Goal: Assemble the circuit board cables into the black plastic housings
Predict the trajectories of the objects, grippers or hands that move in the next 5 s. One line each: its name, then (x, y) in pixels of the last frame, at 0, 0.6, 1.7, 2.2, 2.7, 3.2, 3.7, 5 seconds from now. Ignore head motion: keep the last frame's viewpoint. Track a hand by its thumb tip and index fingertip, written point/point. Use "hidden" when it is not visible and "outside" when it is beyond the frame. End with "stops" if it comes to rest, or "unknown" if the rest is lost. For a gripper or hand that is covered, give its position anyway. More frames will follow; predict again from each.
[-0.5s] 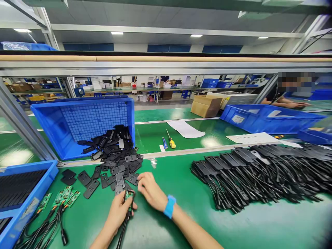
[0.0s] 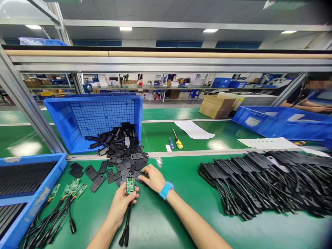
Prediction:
circuit board with black cables: (130, 185) (135, 189) (142, 196) (142, 194) (176, 181) (185, 182) stops
circuit board with black cables: hidden hidden hidden hidden hidden (143, 185) (141, 181) (135, 188)
black plastic housing cover: (142, 174) (147, 178) (143, 195) (141, 193) hidden hidden hidden hidden
left hand: (138, 192)/(135, 183) (144, 198)/(140, 187) (152, 207)/(148, 196) (151, 204)/(145, 185) (79, 203)/(81, 195) (123, 197)/(125, 190) (103, 156)/(104, 148) (137, 186)/(138, 183)
right hand: (143, 175)/(144, 173) (154, 175)/(151, 172) (146, 186)/(150, 188) (144, 187)/(142, 184) (171, 184)/(169, 173) (143, 197)/(134, 192) (148, 189)/(144, 179) (145, 200)/(138, 194)

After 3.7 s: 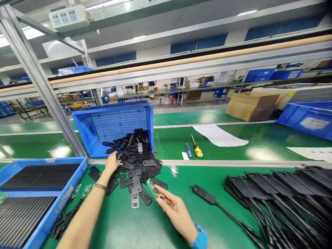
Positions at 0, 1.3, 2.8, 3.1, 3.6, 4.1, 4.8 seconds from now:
circuit board with black cables: (152, 187) (145, 194) (144, 198) (145, 199) (151, 205) (151, 207) (146, 201)
black plastic housing base: hidden (143, 196) (144, 198) (145, 200) (149, 205) (150, 207) (144, 201)
left hand: (118, 159)/(118, 152) (147, 192)/(149, 189) (146, 194)/(144, 192) (150, 196)/(149, 196) (155, 208)/(155, 211) (154, 211)/(155, 212) (149, 205)/(150, 206)
right hand: (158, 197)/(155, 186) (155, 208)/(148, 200) (151, 205)/(153, 216) (152, 206)/(155, 214) (156, 203)/(152, 203) (155, 204)/(154, 207) (148, 198)/(149, 200)

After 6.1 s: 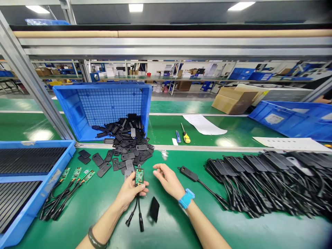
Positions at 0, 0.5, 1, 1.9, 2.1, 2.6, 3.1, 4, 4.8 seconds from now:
circuit board with black cables: (139, 176) (133, 172) (128, 166) (141, 175) (146, 178) (149, 184) (148, 184) (183, 177) (183, 177)
circuit board with black cables: hidden hidden hidden hidden hidden hidden hidden (88, 179) (148, 172)
black housing plate with clip: (154, 209) (148, 231) (159, 231) hidden hidden hidden hidden hidden hidden
black plastic housing cover: hidden hidden (139, 176) (155, 177) (152, 181) (149, 183) (148, 183) hidden hidden
left hand: (147, 184)/(142, 175) (142, 176)/(138, 171) (131, 171)/(131, 167) (148, 183)/(144, 174) (156, 192)/(152, 180) (159, 197)/(155, 183) (157, 191)/(153, 179) (76, 192)/(80, 187) (117, 144)/(114, 145)
right hand: (156, 171)/(155, 171) (153, 244)/(144, 221) (154, 190)/(152, 189) (159, 178)/(157, 177) (157, 176)/(157, 174) (154, 178)/(153, 174) (151, 175)/(149, 175) (151, 187)/(146, 182) (154, 178)/(150, 175)

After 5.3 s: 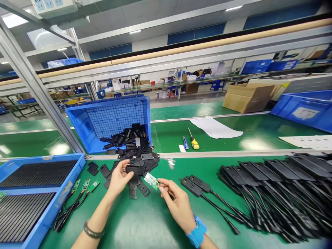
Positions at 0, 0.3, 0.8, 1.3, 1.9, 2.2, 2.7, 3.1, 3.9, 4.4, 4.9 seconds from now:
circuit board with black cables: (151, 181) (149, 187) (144, 192) (144, 191) (143, 191) (149, 196) (150, 197) (149, 197) (150, 199) (147, 195) (147, 190)
black plastic housing base: (133, 169) (143, 185) (142, 191) (143, 192) (143, 191) (147, 197) (148, 198) (147, 199) (148, 200) hidden hidden
left hand: (131, 171)/(129, 161) (146, 189)/(144, 179) (146, 187)/(146, 183) (143, 187)/(141, 183) (144, 186)/(143, 183) (155, 197)/(154, 200) (154, 200)/(154, 204) (153, 200)/(154, 205) (153, 203)/(156, 205) (151, 193)/(150, 195) (153, 197)/(150, 188)
right hand: (161, 187)/(158, 182) (158, 193)/(154, 187) (154, 198)/(149, 191) (151, 199)/(155, 208) (150, 198)/(156, 206) (155, 196)/(151, 195) (154, 196)/(151, 197) (154, 196)/(152, 197) (154, 196)/(153, 199) (168, 170)/(168, 173) (149, 159)/(146, 153)

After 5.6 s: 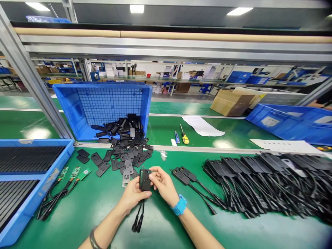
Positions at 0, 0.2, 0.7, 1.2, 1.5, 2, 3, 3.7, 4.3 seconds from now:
circuit board with black cables: (143, 180) (146, 181) (147, 183) (167, 170) (176, 176) stops
circuit board with black cables: hidden hidden hidden hidden hidden (72, 177) (154, 173) (146, 175) (144, 175)
left hand: (154, 194)/(150, 179) (155, 193)/(151, 180) (154, 188)/(150, 179) (150, 182)/(145, 167) (117, 182)/(121, 173) (65, 191)/(66, 188) (107, 145)/(114, 138) (139, 175)/(139, 166) (143, 179)/(140, 171)
right hand: (150, 175)/(150, 171) (150, 176)/(150, 172) (151, 169)/(148, 178) (165, 177)/(163, 164) (166, 178)/(158, 170) (149, 191)/(142, 187) (153, 179)/(149, 174) stops

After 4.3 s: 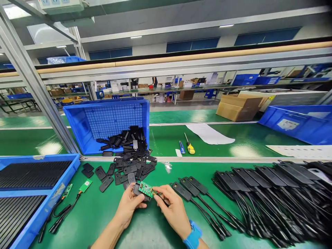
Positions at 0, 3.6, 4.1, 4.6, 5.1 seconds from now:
circuit board with black cables: (146, 190) (144, 197) (141, 193) (141, 192) (147, 197)
black plastic housing cover: hidden hidden (150, 159) (151, 165) (147, 195)
left hand: (145, 194)/(142, 186) (149, 195)/(147, 194) (149, 200)/(146, 188) (148, 198)/(146, 188) (155, 211)/(153, 192)
right hand: (157, 195)/(153, 190) (150, 189)/(151, 190) (153, 165)/(154, 163) (150, 170)/(149, 172) (151, 188)/(151, 185)

